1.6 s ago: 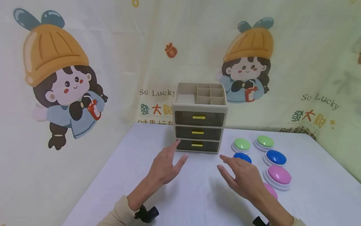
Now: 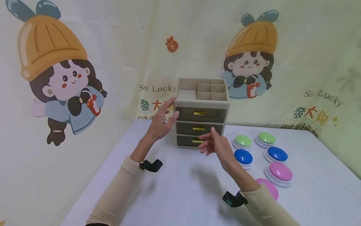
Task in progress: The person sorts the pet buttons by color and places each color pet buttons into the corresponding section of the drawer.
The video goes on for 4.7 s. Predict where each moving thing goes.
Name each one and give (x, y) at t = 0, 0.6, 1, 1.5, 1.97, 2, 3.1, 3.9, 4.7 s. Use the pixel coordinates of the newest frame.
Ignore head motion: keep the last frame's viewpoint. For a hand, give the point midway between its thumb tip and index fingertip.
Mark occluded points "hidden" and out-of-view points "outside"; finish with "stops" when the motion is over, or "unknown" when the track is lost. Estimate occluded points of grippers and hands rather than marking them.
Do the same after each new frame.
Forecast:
translucent gray drawer with yellow handle: (200, 115) (200, 115) (200, 115) (200, 114) (200, 114) (200, 114) (201, 120) (201, 127) (202, 132)
right hand: (205, 134) (205, 125) (203, 120) (202, 115) (203, 114) (203, 115) (204, 122) (204, 132) (206, 141)

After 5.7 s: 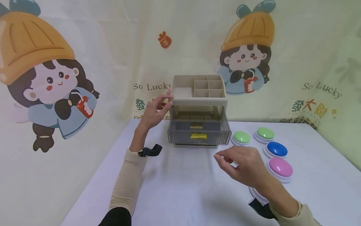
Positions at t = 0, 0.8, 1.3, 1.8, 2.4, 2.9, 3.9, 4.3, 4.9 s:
right hand: (217, 161) (238, 140) (237, 130) (235, 128) (235, 128) (237, 132) (239, 137) (239, 137) (241, 132)

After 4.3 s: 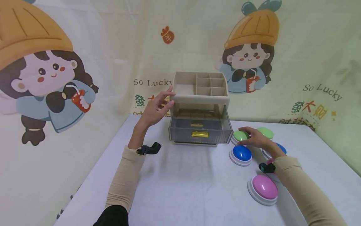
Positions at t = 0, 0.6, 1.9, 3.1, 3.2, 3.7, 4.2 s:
green pet button: (240, 137) (242, 133) (241, 126) (247, 121) (247, 120) (246, 116) (235, 112)
right hand: (239, 137) (241, 131) (242, 124) (251, 119) (251, 119) (250, 113) (238, 109)

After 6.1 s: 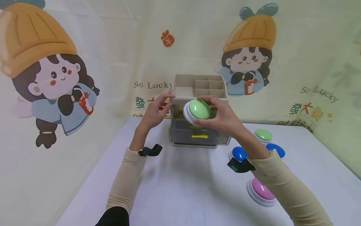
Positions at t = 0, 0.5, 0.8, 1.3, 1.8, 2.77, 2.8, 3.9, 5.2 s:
green pet button: (197, 112) (192, 115) (190, 118) (186, 121) (187, 128) stops
right hand: (196, 110) (191, 112) (188, 116) (184, 119) (185, 117) (195, 108) (196, 108) (233, 102) (230, 119)

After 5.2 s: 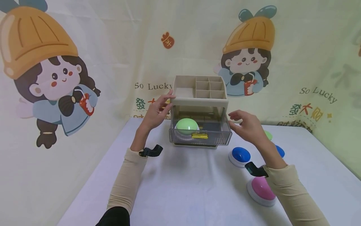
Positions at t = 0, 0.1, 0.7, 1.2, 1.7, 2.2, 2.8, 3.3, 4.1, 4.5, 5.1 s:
green pet button: (268, 136) (268, 136) (268, 136) (268, 136) (268, 136) (268, 136) (268, 136) (268, 136) (268, 136) (254, 134) (255, 134)
right hand: (229, 119) (230, 119) (238, 123) (247, 125) (256, 122) (255, 124) (258, 126) (260, 129) (265, 131) (266, 132) (263, 135)

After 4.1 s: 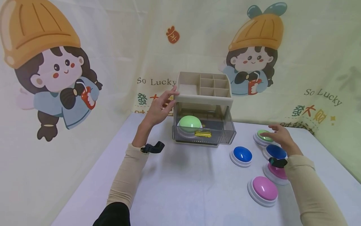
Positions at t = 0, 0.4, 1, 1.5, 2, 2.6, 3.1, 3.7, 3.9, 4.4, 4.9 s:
green pet button: (263, 137) (264, 137) (263, 136) (264, 136) (267, 131) (269, 127) (265, 122) (264, 119) (265, 117) (263, 115) (259, 115)
right hand: (267, 131) (268, 132) (265, 135) (266, 135) (269, 128) (273, 121) (268, 117) (269, 117) (270, 115) (267, 111) (263, 112)

